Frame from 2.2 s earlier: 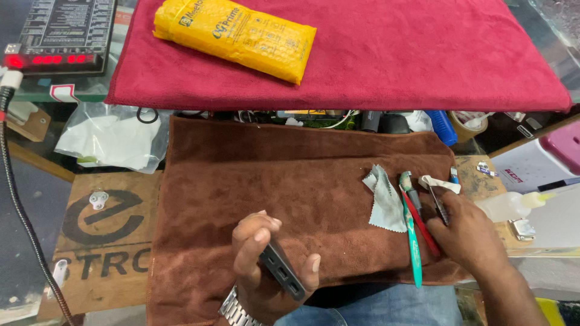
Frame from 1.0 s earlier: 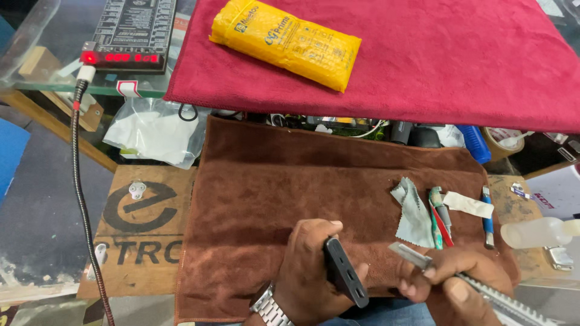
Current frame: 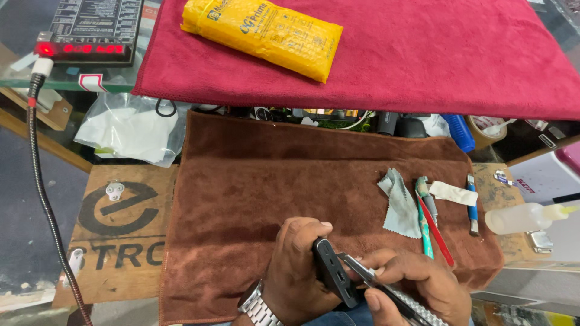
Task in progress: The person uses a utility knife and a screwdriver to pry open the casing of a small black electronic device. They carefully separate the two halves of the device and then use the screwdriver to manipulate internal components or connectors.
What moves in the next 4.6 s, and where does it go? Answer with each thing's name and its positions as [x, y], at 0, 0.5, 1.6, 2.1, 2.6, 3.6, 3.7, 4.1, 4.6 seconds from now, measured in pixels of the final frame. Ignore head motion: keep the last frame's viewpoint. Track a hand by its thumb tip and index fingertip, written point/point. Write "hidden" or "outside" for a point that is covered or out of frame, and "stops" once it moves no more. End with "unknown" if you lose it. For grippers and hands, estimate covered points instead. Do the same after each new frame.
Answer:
silver utility knife: [399, 297] [381, 299] [392, 297] [418, 275] [413, 273] [404, 263] [405, 267] [398, 261] [399, 266]
black cover plate with port cutouts: [337, 273] [333, 269] [330, 268] [329, 270] stops
left hand: [361, 270]/[326, 226] [358, 265]/[327, 227] [350, 264]/[322, 226] [343, 259]/[319, 228] [344, 266]/[327, 226] [349, 276]/[335, 228] [346, 279]/[336, 227] [355, 282]/[333, 225] [345, 273]/[335, 226]
right hand: [370, 288]/[383, 275] [358, 292]/[378, 283] [362, 286]/[379, 281] [375, 267]/[378, 254] [374, 273]/[377, 258] [379, 264]/[374, 251] [379, 271]/[377, 257] [377, 255]/[369, 251] [379, 264]/[370, 257]

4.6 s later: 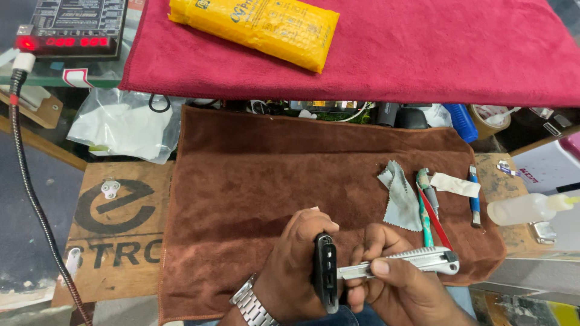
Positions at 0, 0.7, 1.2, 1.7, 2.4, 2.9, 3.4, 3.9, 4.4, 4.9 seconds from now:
small black power bank: [324, 273] [323, 287] [319, 280] [319, 279] [320, 263] [306, 247] [323, 249] [319, 249] [316, 249] [325, 261]
silver utility knife: [401, 264] [405, 275] [414, 298] [405, 273] [402, 269] [414, 299] [412, 278] [404, 285] [394, 289] [404, 252]
black cover plate with port cutouts: [328, 273] [324, 287] [319, 280] [320, 279] [319, 263] [306, 247] [309, 261] [307, 260] [315, 269] [362, 204]
left hand: [345, 272]/[334, 225] [362, 313]/[344, 249] [363, 307]/[331, 246] [368, 305]/[334, 238] [309, 259]/[324, 229] [301, 259]/[306, 217] [319, 262]/[312, 218] [312, 262]/[304, 219] [322, 264]/[304, 209] [326, 281]/[324, 236]
right hand: [380, 262]/[370, 255] [377, 280]/[371, 274] [372, 298]/[375, 284] [370, 275]/[372, 269] [373, 263]/[372, 264] [368, 289]/[371, 275] [388, 262]/[379, 265] [364, 293]/[378, 262] [351, 279]/[371, 272] [374, 224]/[385, 208]

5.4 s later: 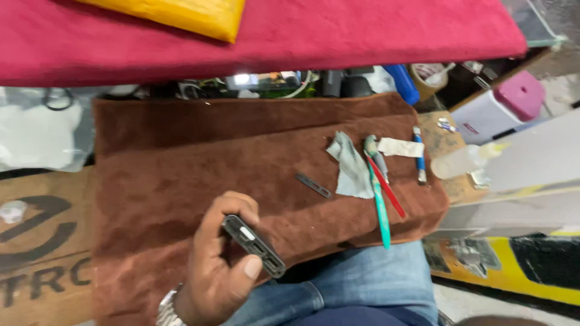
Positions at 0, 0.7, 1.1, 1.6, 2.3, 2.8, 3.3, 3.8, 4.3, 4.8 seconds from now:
small black power bank: [252, 246] [283, 250] [290, 250] [293, 252] [294, 249] [289, 250] [296, 262] [236, 251] [312, 296] [336, 269]
silver utility knife: [371, 247] [407, 301] [384, 282] [369, 288] [354, 313] [396, 298] [404, 305] [412, 325] outside outside
left hand: [259, 264]/[252, 219] [285, 269]/[275, 227] [299, 269]/[286, 223] [298, 266]/[288, 225] [303, 269]/[292, 227] [316, 276]/[282, 225] [317, 284]/[292, 240] [176, 226]/[167, 192] [248, 231]/[295, 257] [347, 292]/[310, 221]
right hand: [412, 265]/[415, 235] [395, 277]/[389, 243] [341, 274]/[348, 252] [331, 269]/[340, 259] [319, 281]/[329, 273] [331, 273]/[335, 265] [339, 285]/[341, 273] [361, 296]/[361, 265] outside [353, 295]/[385, 284]

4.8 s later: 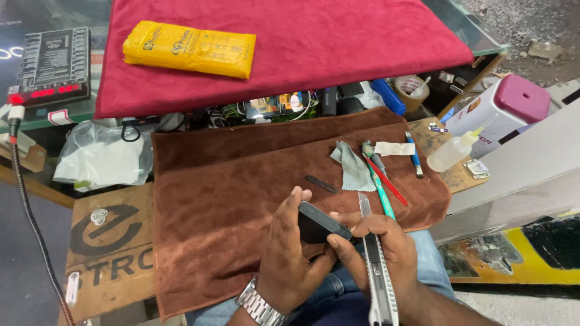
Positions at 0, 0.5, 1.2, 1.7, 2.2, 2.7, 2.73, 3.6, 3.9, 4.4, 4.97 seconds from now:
small black power bank: [321, 224] [309, 235] [310, 236] [312, 237] [312, 238] [310, 239] [309, 239] [309, 241] [311, 243] [312, 244] [309, 238]
silver utility knife: [376, 267] [374, 261] [368, 255] [372, 254] [375, 255] [373, 229] [372, 229] [377, 237] [364, 219] [371, 221] [375, 226]
plain dark gray cover strip: [324, 220] [312, 234] [313, 235] [314, 236] [314, 237] [311, 239] [311, 239] [310, 241] [312, 243] [314, 244] [310, 238]
left hand: [335, 247]/[296, 186] [328, 253]/[300, 195] [328, 250]/[304, 201] [328, 253]/[306, 203] [328, 256]/[306, 203] [326, 258]/[306, 203] [325, 259]/[307, 203] [326, 258]/[309, 207] [329, 262]/[310, 209] [333, 258]/[305, 210] [332, 255]/[299, 204]
right hand: [336, 242]/[357, 229] [332, 245]/[338, 224] [328, 241]/[332, 222] [332, 243]/[334, 225] [334, 244]/[335, 226] [341, 227]/[335, 216] [341, 226]/[335, 216] [337, 232]/[336, 222] [343, 223]/[335, 213] [350, 234]/[345, 216] [349, 233]/[341, 223]

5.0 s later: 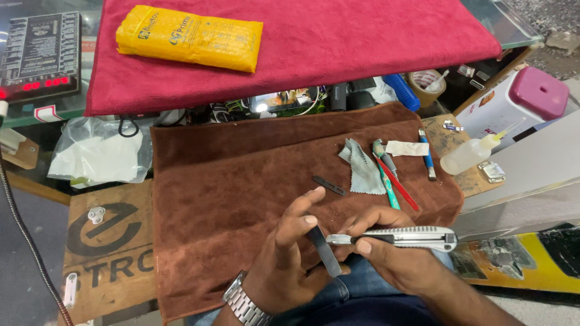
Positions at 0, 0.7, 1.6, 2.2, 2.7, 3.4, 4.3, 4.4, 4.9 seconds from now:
small black power bank: [323, 251] [318, 253] [306, 239] [291, 238] [295, 249] [279, 241] [286, 243] [286, 242] [302, 239]
silver utility knife: [394, 238] [386, 231] [367, 269] [362, 249] [373, 257] [390, 261] [345, 189] stops
plain dark gray cover strip: [324, 251] [318, 253] [305, 282] [308, 265] [315, 272] [320, 266] [313, 210] stops
left hand: [346, 267]/[315, 216] [329, 284]/[315, 217] [283, 237]/[290, 221] [275, 254]/[279, 208] [321, 292]/[287, 215] [306, 232]/[273, 214] [313, 257]/[274, 214] [312, 258]/[276, 215] [326, 256]/[292, 202]
right hand: [365, 245]/[356, 233] [356, 233]/[345, 231] [329, 288]/[323, 283] [343, 258]/[313, 241] [359, 264]/[337, 262] [363, 282]/[327, 264] [348, 199]/[339, 194] [354, 196]/[350, 188] [391, 172]/[398, 165]

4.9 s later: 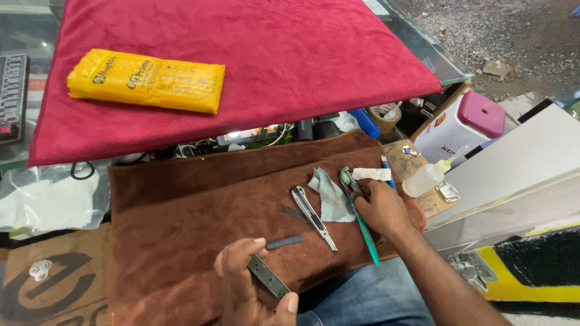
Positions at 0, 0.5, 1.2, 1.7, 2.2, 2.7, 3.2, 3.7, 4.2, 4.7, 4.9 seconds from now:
small black power bank: [269, 278] [266, 280] [266, 275] [269, 278] [292, 287] [271, 276] [265, 275] [265, 273] [271, 279] stops
gray precision screwdriver: [355, 186] [363, 191] [309, 303] outside [332, 321] [303, 318] [298, 309] [274, 317] [290, 316] outside outside
left hand: [294, 295]/[257, 240] [296, 283]/[251, 235] [299, 284]/[254, 235] [296, 281]/[257, 236] [313, 288]/[282, 249] [307, 294]/[258, 242] [306, 282]/[254, 246] [300, 281]/[253, 245] [310, 290]/[260, 248] [305, 286]/[257, 248] [300, 288]/[257, 249]
right hand: [356, 196]/[362, 189] [363, 200]/[389, 159] [319, 304]/[367, 268] [309, 324]/[328, 297] [316, 302]/[346, 289] [310, 315]/[338, 294] [309, 309]/[335, 304] [301, 315]/[323, 303] [310, 313]/[335, 303] [306, 322]/[335, 311] outside/[334, 312]

